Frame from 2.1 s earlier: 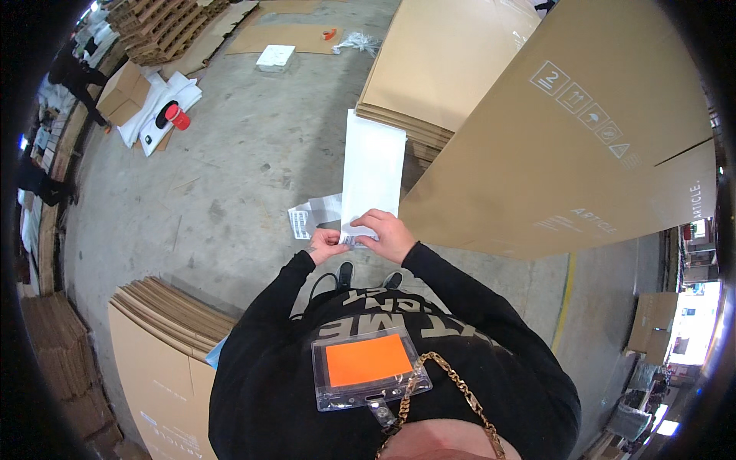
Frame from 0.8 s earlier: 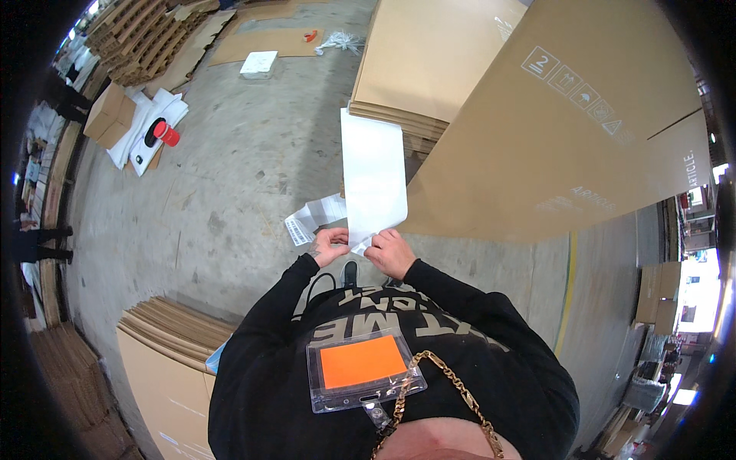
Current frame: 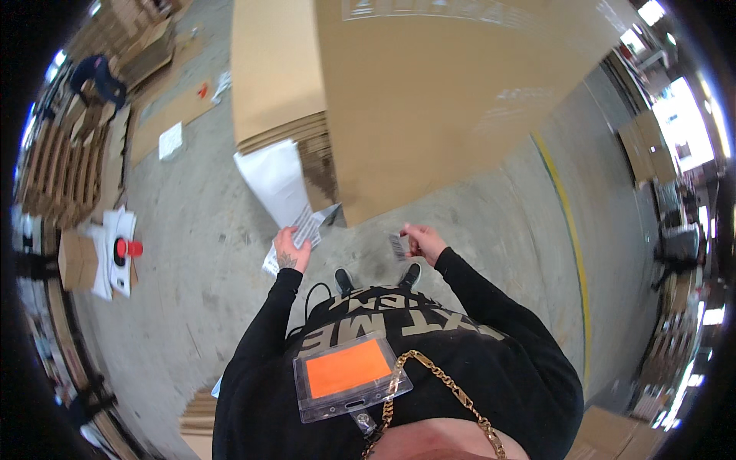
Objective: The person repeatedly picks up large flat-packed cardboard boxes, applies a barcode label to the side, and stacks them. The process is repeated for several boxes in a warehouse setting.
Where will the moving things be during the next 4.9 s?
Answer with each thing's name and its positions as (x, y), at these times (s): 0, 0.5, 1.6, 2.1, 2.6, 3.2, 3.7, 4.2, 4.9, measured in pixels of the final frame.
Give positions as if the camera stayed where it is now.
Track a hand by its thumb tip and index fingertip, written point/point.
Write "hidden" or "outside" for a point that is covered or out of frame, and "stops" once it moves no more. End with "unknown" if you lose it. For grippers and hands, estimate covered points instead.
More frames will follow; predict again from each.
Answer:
long white strip of barcode labels: (292, 219) (364, 193) stops
white barcode label: (399, 246) (486, 236) (582, 185) (577, 148) (541, 124) (527, 113) stops
left hand: (310, 239)/(299, 228) (487, 230)/(489, 222) (586, 169)/(586, 166) (576, 133)/(575, 131) (538, 121)/(535, 120) (522, 112)/(519, 112) stops
right hand: (405, 231)/(403, 241) (504, 217)/(493, 229) (591, 203)/(587, 203) (589, 158)/(587, 159) (555, 126)/(555, 125) (542, 112)/(543, 112) stops

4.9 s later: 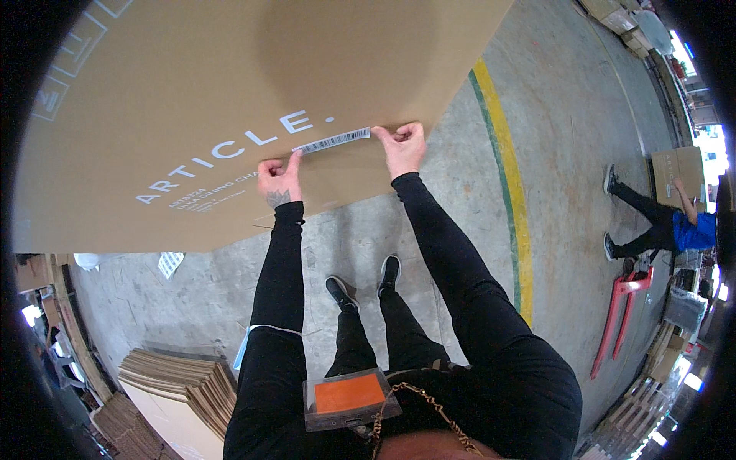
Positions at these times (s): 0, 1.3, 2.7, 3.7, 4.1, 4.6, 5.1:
large flat-packed cardboard box: (216, 113) (216, 113) (170, 73) (218, 443) (223, 438) (212, 450) (206, 451)
left hand: (294, 154)/(283, 166) (186, 271)/(187, 265) (600, 86)/outside outside outside unknown
right hand: (381, 126)/(395, 133) (525, 136)/(519, 137) (420, 197)/(401, 183) (454, 175)/(451, 169) (439, 182)/(436, 178) (410, 301)/(411, 301) (387, 363)/(402, 385)

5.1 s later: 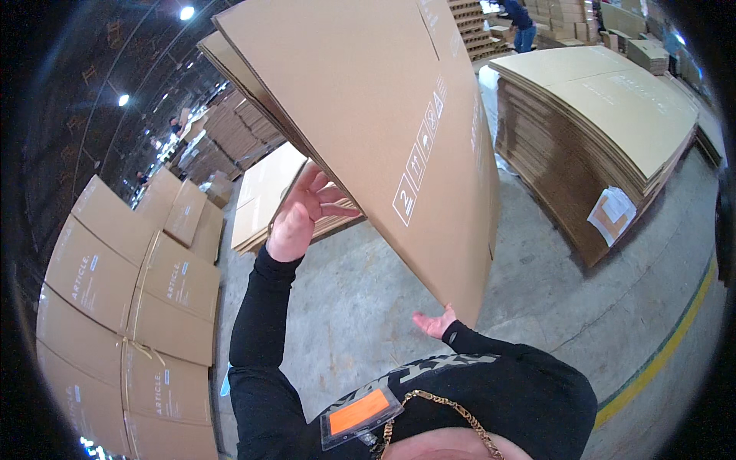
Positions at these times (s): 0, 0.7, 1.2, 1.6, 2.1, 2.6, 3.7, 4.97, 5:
large flat-packed cardboard box: (414, 144) (420, 130) (405, 136) (392, 142) (411, 129) (405, 133) (378, 111) (258, 185) (257, 182)
thin cardboard scrap strip: (290, 193) (136, 213) (350, 278) hidden hidden hidden hidden hidden hidden
left hand: (289, 205)/(330, 156) (114, 239)/(158, 265) (344, 291)/(360, 308) (336, 313)/(307, 287) (252, 146)/(254, 126) (276, 129)/(266, 115) (255, 161)/(262, 151) (208, 248)/(214, 247) (206, 246)/(212, 244)
right hand: (452, 301)/(423, 316) (451, 293)/(437, 295) (445, 296)/(432, 301) (439, 297)/(425, 302) (437, 293)/(422, 296) (445, 290)/(427, 293) (420, 248)/(411, 254) (318, 208)/(322, 211) (316, 207)/(319, 209)

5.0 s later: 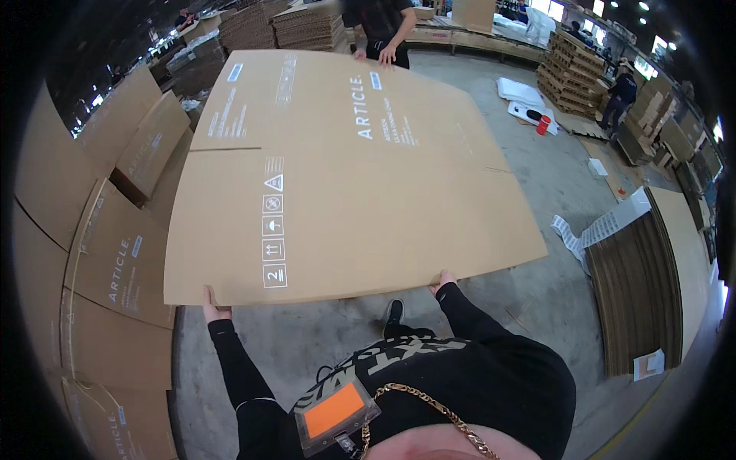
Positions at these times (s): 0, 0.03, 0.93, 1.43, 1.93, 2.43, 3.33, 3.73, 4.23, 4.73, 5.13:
large flat-packed cardboard box: (345, 172) (343, 166) (534, 73) stops
large flat-packed cardboard box: (688, 259) (688, 259) (688, 259) (688, 259) (688, 259) (688, 259) (688, 259) (692, 271) (693, 272) (694, 273) (687, 274)
left hand: (203, 284)/(212, 276) (198, 277)/(208, 268) (301, 160)/(311, 161) (431, 268)/(425, 271) (510, 292)/(505, 287) (567, 259)/(563, 254) (669, 263)/(667, 268) (674, 262)/(671, 267) (675, 255)/(673, 261) (679, 253)/(678, 258) (675, 274)/(671, 280)
right hand: (444, 266)/(439, 267) (440, 262)/(435, 262) (459, 187)/(456, 193) (410, 444)/(407, 447) (517, 386)/(514, 388) (572, 376)/(567, 379) (664, 347)/(660, 348) (680, 328)/(677, 327) (684, 324)/(679, 322) (689, 323)/(686, 322) (681, 348)/(678, 348)

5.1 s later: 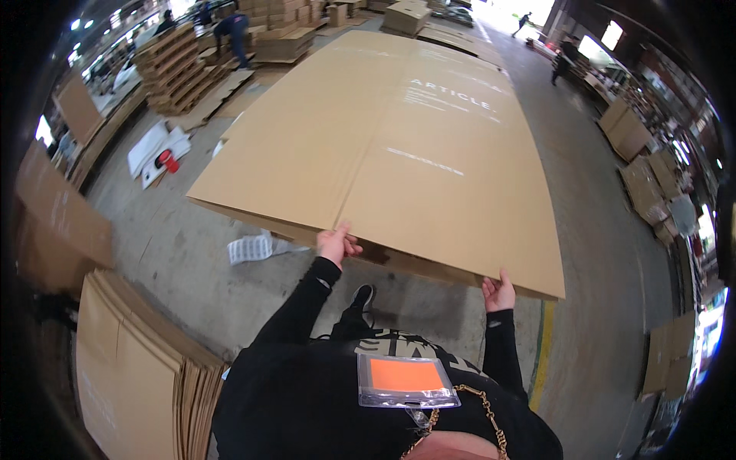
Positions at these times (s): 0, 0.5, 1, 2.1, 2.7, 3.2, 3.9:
large flat-packed cardboard box: (403, 144) (405, 191) (415, 229) (396, 217) (397, 201) (398, 209) (414, 139)
left hand: (346, 221)/(351, 239) (330, 337)/(338, 348) (270, 329)/(278, 321) (300, 349)/(310, 346) (341, 265)/(340, 267) (354, 208)/(336, 206) (288, 98)/(266, 96)
right hand: (504, 267)/(497, 268) (491, 353)/(484, 351) (483, 376)/(476, 373) (444, 378)/(437, 376) (431, 329)/(425, 332) (445, 262)/(438, 261) (483, 178)/(485, 170)

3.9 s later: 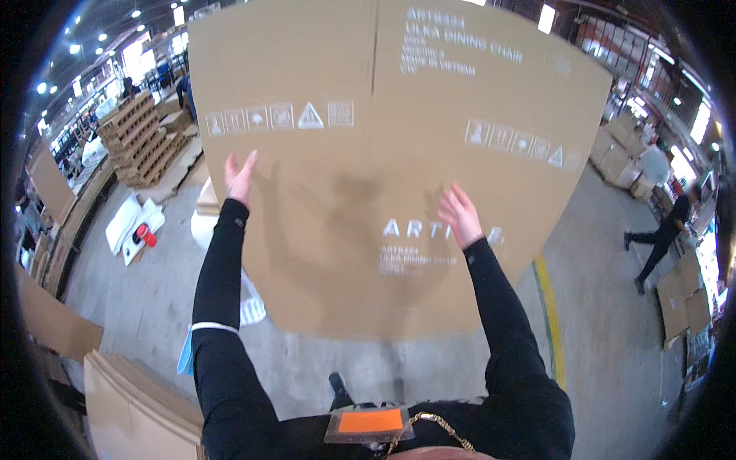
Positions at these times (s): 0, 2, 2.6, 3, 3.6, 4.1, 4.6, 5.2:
long white strip of barcode labels: (247, 301) (235, 253) (228, 274) (234, 284) (212, 262) (204, 258) (217, 282) (215, 258)
large flat-packed cardboard box: (379, 172) hidden (362, 163) (358, 174) (375, 179) stops
white barcode label: hidden hidden hidden hidden (215, 296) (212, 296) (241, 315) (353, 294)
left hand: (257, 154)/(235, 155) (225, 230)/(216, 231) (213, 272)/(214, 273) (234, 307)/(234, 306) (213, 285)/(219, 287) (210, 287)/(210, 289) (210, 291)/(210, 291) (304, 271)/(302, 260)

